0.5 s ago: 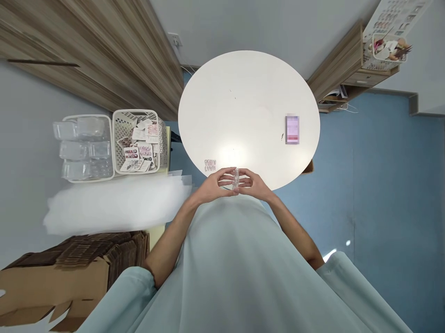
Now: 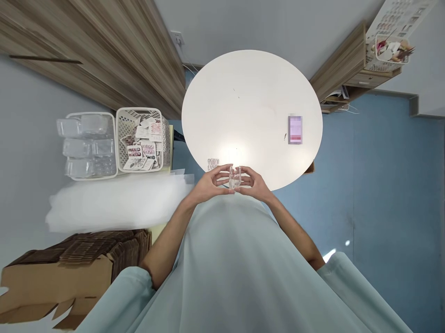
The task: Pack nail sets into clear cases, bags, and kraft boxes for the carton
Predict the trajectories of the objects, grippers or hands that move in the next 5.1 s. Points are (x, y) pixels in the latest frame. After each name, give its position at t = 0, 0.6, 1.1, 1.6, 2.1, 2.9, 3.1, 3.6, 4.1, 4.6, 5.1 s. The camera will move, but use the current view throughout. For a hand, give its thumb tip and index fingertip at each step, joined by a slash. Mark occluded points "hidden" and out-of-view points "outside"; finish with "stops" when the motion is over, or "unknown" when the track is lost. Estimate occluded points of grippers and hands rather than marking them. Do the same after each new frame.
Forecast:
clear hinged plastic case: (235, 179) (228, 162) (215, 159) (179, 166) (176, 172) (217, 159) (227, 160) (227, 160) (226, 162) (225, 169) (222, 169)
press-on nail set card: (213, 164) (213, 164) (212, 163) (211, 163) (214, 165) (231, 156) (228, 164) (229, 170) (226, 171) (225, 178) (222, 175)
left hand: (235, 192)/(235, 165) (223, 164)/(226, 162) (208, 156)/(211, 154) (172, 167)/(174, 161) (169, 173)/(171, 167) (214, 158)/(215, 152) (221, 158)/(224, 152) (222, 159)/(224, 153) (221, 160)/(223, 154) (218, 167)/(223, 160) (213, 163)/(219, 160)
right hand: (234, 190)/(235, 169) (231, 177)/(243, 153) (229, 168)/(231, 166) (216, 166)/(217, 158) (217, 168)/(219, 160) (238, 157)/(243, 155) (234, 164)/(237, 162) (235, 169)/(234, 165) (233, 166)/(233, 165) (230, 145)/(231, 152) (229, 151)/(229, 154)

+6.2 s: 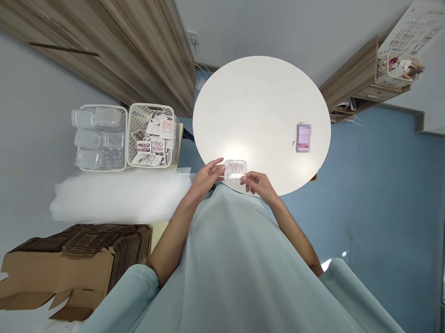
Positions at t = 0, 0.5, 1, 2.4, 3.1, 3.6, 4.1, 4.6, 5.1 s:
clear hinged plastic case: (236, 170) (228, 168) (218, 165) stops
press-on nail set card: (236, 168) (228, 167) (217, 164) stops
white foam wrapping sheet: hidden hidden hidden (156, 191) (143, 195) (122, 201) (97, 194) (168, 141) (246, 152)
left hand: (226, 166)/(226, 159) (222, 175)/(219, 168) (213, 170)/(211, 167) (151, 197)/(140, 193) (145, 202)/(152, 198) (122, 209)/(131, 204) (118, 214)/(127, 207) (180, 172)/(185, 167) (235, 155)/(233, 157)
right hand: (240, 178)/(242, 182) (233, 175)/(236, 180) (222, 171)/(224, 176) (172, 181)/(175, 182) (154, 195)/(158, 196) (138, 192)/(143, 185) (102, 184)/(129, 181) (207, 150)/(216, 156) (264, 158)/(263, 164)

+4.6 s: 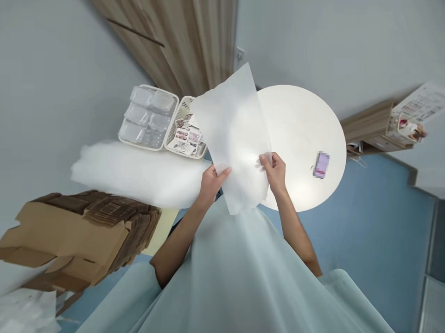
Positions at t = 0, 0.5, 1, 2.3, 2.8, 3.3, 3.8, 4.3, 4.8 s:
clear hinged plastic case: (243, 169) (243, 169) (243, 169) (268, 176) (269, 176) hidden hidden hidden hidden
press-on nail set card: (243, 169) (243, 169) (243, 169) (269, 175) (269, 175) hidden hidden hidden hidden
white foam wrapping sheet: (235, 139) (277, 164) (276, 167) (281, 167) (285, 166) (275, 162) stops
left hand: (232, 167)/(229, 163) (265, 165)/(261, 165) (258, 174)/(256, 169) (263, 181)/(271, 173) (261, 181)/(270, 171) (265, 172)/(263, 175) (259, 174)/(257, 176) (258, 174)/(257, 176) (262, 179)/(270, 175)
right hand: (261, 155)/(262, 161) (290, 173)/(286, 179) (287, 172)/(287, 178) (286, 188)/(287, 186) (285, 184)/(283, 187) (262, 178)/(260, 180) (261, 180)/(260, 181) (270, 178)/(271, 180) (269, 178)/(270, 180)

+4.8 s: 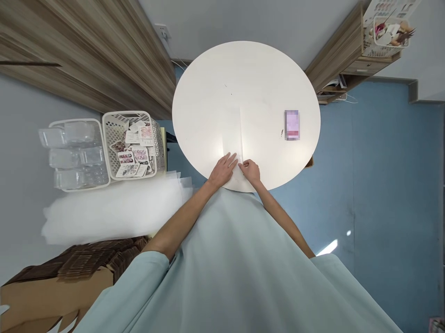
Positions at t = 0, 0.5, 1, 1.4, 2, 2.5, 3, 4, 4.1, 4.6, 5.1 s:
white foam wrapping sheet: (233, 148) (233, 149) (234, 148) (233, 148) (233, 150) (231, 149) (230, 144) (227, 138) (227, 139) (233, 151) (232, 146)
left hand: (230, 169)/(238, 160) (237, 186)/(237, 163) (232, 175)/(239, 161) (233, 176)/(240, 166) (235, 175)/(240, 167) (238, 174)/(230, 159) (229, 160)/(226, 157) (229, 160)/(235, 152) (230, 161)/(235, 151) (233, 176)/(235, 162) (230, 158)/(227, 161)
right hand: (239, 164)/(242, 165) (240, 163)/(242, 165) (240, 164)/(243, 165) (244, 166)/(245, 167) (248, 173)/(239, 167) (244, 167)/(240, 162) (239, 157)/(241, 156) (235, 159)/(231, 144) (235, 161)/(231, 148) (236, 175)/(234, 164) (240, 157)/(239, 157)

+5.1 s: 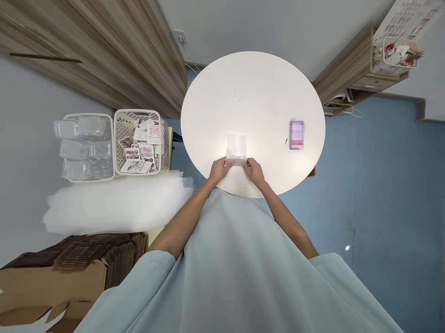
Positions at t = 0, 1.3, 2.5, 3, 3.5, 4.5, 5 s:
white foam wrapping sheet: (236, 151) (238, 164) (235, 157) (211, 162) stops
left hand: (233, 162)/(230, 165) (235, 178)/(237, 168) (231, 164)/(224, 157) (205, 170)/(206, 165) (199, 172)/(200, 167) (144, 246)/(145, 238) (103, 289)/(103, 281)
right hand: (243, 162)/(242, 163) (240, 178)/(237, 170) (241, 165)/(240, 160) (216, 169)/(216, 164) (218, 175)/(215, 166) (191, 207)/(187, 198) (118, 272)/(115, 261)

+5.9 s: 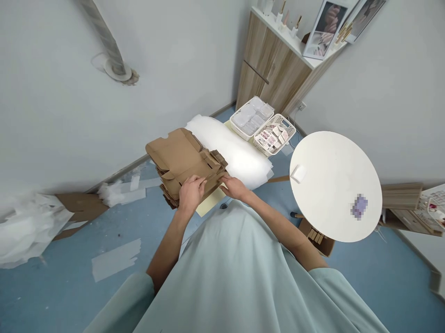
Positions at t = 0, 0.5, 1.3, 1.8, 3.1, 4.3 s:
small kraft box blank: (203, 174) (189, 150) (331, 172) (346, 183) (322, 187) (323, 188)
left hand: (204, 181)/(208, 181) (188, 169)/(197, 155) (334, 182)/(355, 181) (336, 200)/(348, 202) (308, 196)/(308, 196) (310, 185)/(311, 177)
right hand: (221, 187)/(218, 183) (220, 180)/(216, 177) (355, 181)/(356, 175) (359, 209)/(358, 203) (328, 190)/(333, 184) (318, 201)/(329, 189)

